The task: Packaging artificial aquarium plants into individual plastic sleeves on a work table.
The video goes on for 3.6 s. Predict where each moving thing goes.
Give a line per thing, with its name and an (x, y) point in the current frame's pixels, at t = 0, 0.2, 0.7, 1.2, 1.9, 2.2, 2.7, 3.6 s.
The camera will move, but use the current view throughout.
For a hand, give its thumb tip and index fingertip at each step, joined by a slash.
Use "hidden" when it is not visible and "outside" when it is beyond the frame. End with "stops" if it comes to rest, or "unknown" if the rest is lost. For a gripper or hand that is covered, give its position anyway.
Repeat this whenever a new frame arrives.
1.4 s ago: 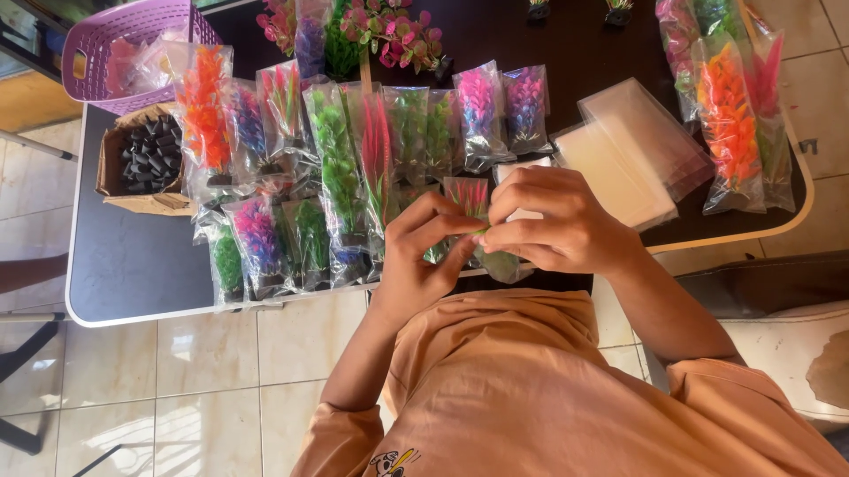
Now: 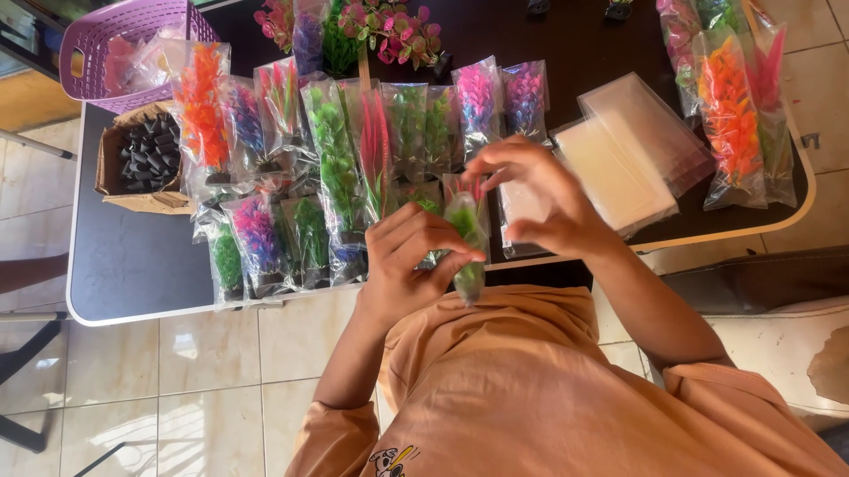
green artificial plant in clear plastic sleeve: (466, 248) (456, 236) (473, 226) (475, 212) (477, 243) (469, 253) (472, 256) (542, 183)
left hand: (483, 248)/(471, 248) (477, 242)/(460, 245) (447, 247)/(408, 233) (428, 225)/(414, 223) (432, 253)/(434, 218) (409, 252)/(442, 226) (420, 234)/(431, 225) (513, 293)/(497, 225)
right hand: (506, 242)/(479, 155) (468, 298)/(440, 207) (487, 266)/(470, 207) (490, 239)/(488, 190) (498, 245)/(486, 224) (497, 257)/(483, 242) (489, 283)/(478, 250) (505, 229)/(527, 184)

